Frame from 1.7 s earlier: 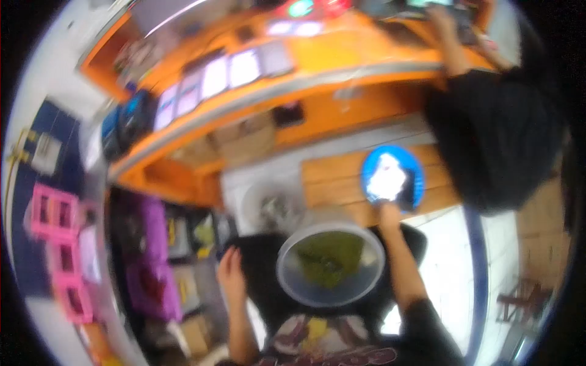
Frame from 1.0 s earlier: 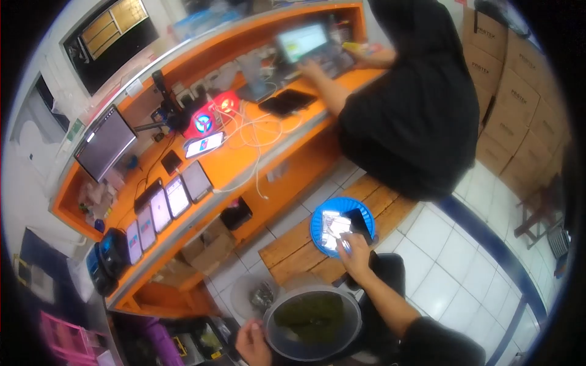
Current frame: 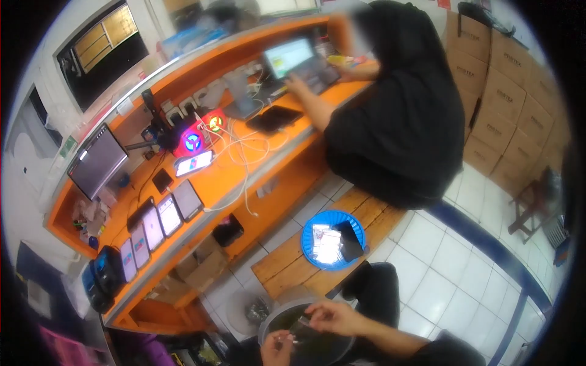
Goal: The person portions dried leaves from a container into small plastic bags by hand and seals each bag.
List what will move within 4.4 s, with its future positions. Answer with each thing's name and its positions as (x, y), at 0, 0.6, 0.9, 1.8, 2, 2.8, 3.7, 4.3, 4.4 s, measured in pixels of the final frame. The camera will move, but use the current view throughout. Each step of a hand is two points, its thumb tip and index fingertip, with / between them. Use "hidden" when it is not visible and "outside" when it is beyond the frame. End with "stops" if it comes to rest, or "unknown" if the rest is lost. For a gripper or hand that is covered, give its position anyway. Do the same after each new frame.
small clear plastic bag: (301, 323) (293, 323) (302, 335) (297, 358) (304, 356) (306, 352) (267, 343) stops
left hand: (290, 336)/(287, 331) (288, 330)/(285, 329) (298, 338)/(300, 340) (291, 352)/(293, 355) (300, 350)/(300, 350) (320, 352)/(309, 336) (256, 337)/(260, 332) stops
right hand: (314, 326)/(307, 312) (300, 326)/(296, 315) (308, 342)/(307, 332) outside/(310, 360) outside/(308, 360) (308, 343)/(312, 356) (303, 333)/(308, 334) (289, 341)/(288, 338) (290, 344)/(290, 341)

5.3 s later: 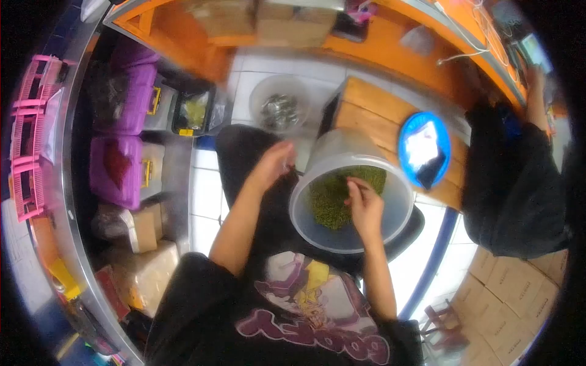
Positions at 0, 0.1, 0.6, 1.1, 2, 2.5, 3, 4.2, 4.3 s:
metal spoon with dark handle: (353, 185) (340, 185) (367, 208) (388, 224) hidden hidden hidden (354, 196) (354, 196)
small clear plastic bag: (287, 165) (287, 165) (288, 164) (331, 224) (356, 218) (360, 227) (366, 234) hidden hidden
left hand: (290, 145)/(295, 144) (290, 145)/(294, 145) (290, 147)/(293, 144) (334, 239)/(341, 197) (352, 235)/(359, 199) (349, 229)/(353, 215) (361, 231)/(359, 226) (290, 147)/(287, 132) (312, 156)/(309, 141)
right hand: (352, 184)/(349, 184) (338, 184)/(338, 183) (374, 203)/(365, 202) (411, 225)/(398, 223) (362, 234)/(367, 221) (375, 236)/(375, 229) (374, 242)/(387, 219) (409, 163)/(411, 163) (415, 166)/(417, 166)

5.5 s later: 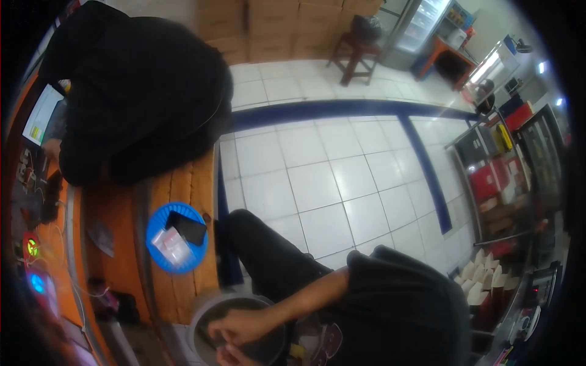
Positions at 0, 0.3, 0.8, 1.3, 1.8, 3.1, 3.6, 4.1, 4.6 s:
metal spoon with dark handle: (222, 349) (222, 349) (222, 349) (222, 349) (236, 333) (232, 323) (224, 324) (252, 315) (239, 309)
small clear plastic bag: (222, 341) (227, 344) (246, 360) (258, 358) outside outside outside outside outside
left hand: (228, 346)/(224, 347) (228, 349)/(238, 346) (244, 359)/(248, 358) (257, 358)/(237, 358) outside outside (241, 365)/(224, 365) outside/(227, 357) outside
right hand: (234, 347)/(217, 338) (238, 346)/(228, 340) outside/(265, 363) (250, 353)/(267, 354) (239, 336)/(241, 329) (224, 338)/(222, 330) (218, 337)/(214, 331) (246, 329)/(242, 327) (226, 330)/(224, 325)

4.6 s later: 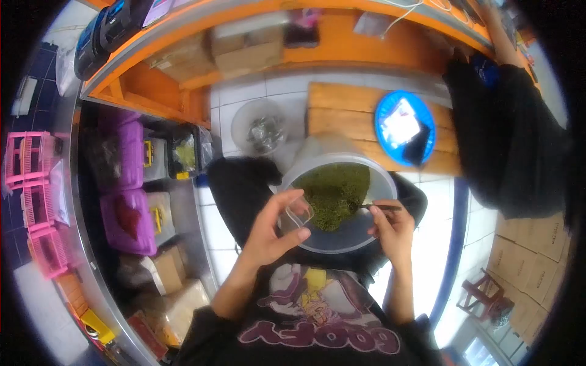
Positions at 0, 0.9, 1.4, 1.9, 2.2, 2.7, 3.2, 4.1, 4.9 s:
metal spoon with dark handle: (364, 207) (375, 202) (351, 200) (330, 199) (319, 198) (319, 198) (319, 198) hidden hidden
small clear plastic bag: (295, 218) (322, 211) (340, 215) (340, 223) (341, 221) hidden hidden hidden hidden
small clear plastic bag: hidden hidden hidden hidden hidden hidden (400, 142) (329, 209) (335, 219)
left hand: (307, 234)/(299, 193) (336, 221)/(317, 192) (330, 230)/(322, 194) (330, 222)/(330, 219) (314, 213)/(313, 209) (215, 155)/(212, 144) (234, 173)/(232, 167) (320, 207)/(320, 212) (325, 220)/(322, 225)
right hand: (374, 209)/(375, 205) (390, 219)/(393, 209) (348, 221)/(347, 216) (348, 231)/(351, 210) (369, 229)/(381, 199) (391, 149)/(396, 144) (391, 145)/(395, 143) (339, 236)/(347, 219) (340, 237)/(350, 226)

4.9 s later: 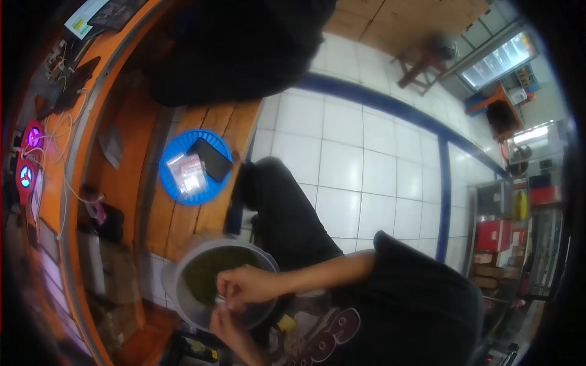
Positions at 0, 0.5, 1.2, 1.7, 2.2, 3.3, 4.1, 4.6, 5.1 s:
metal spoon with dark handle: hidden hidden hidden (249, 278) hidden (242, 264) (239, 267) hidden hidden
small clear plastic bag: (221, 300) (228, 306) (232, 322) (219, 347) outside (216, 350) (226, 332) (221, 298) (224, 307)
left hand: (222, 305)/(229, 305) (225, 312)/(228, 314) (225, 315)/(214, 312) (225, 344)/(203, 342) outside/(190, 358) (226, 352)/(203, 344) (239, 331)/(213, 327) (238, 307)/(208, 311) (220, 311)/(221, 307)
right hand: (233, 304)/(227, 292) (245, 312)/(233, 305) (233, 325)/(225, 322) (211, 306)/(219, 306) (232, 292)/(234, 289) (225, 293)/(239, 295) (226, 300)/(221, 289) (232, 297)/(227, 296) (231, 305)/(225, 300)

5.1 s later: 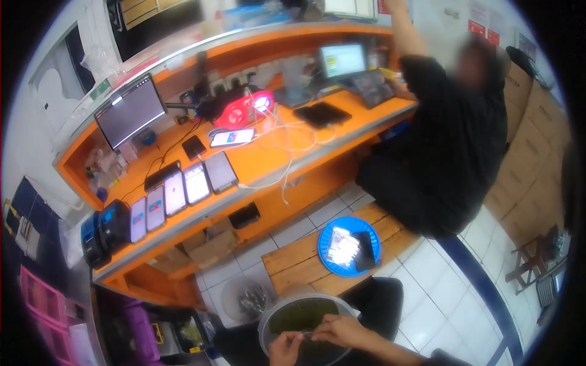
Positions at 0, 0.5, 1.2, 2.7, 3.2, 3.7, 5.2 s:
small clear plastic bag: hidden hidden hidden hidden (306, 331) (308, 341) (234, 355)
left hand: (300, 336)/(300, 334) (303, 338)/(303, 336) (222, 306)/(220, 303) unknown
right hand: (318, 338)/(314, 332) (314, 343)/(302, 318) (352, 275)/(354, 264) unknown

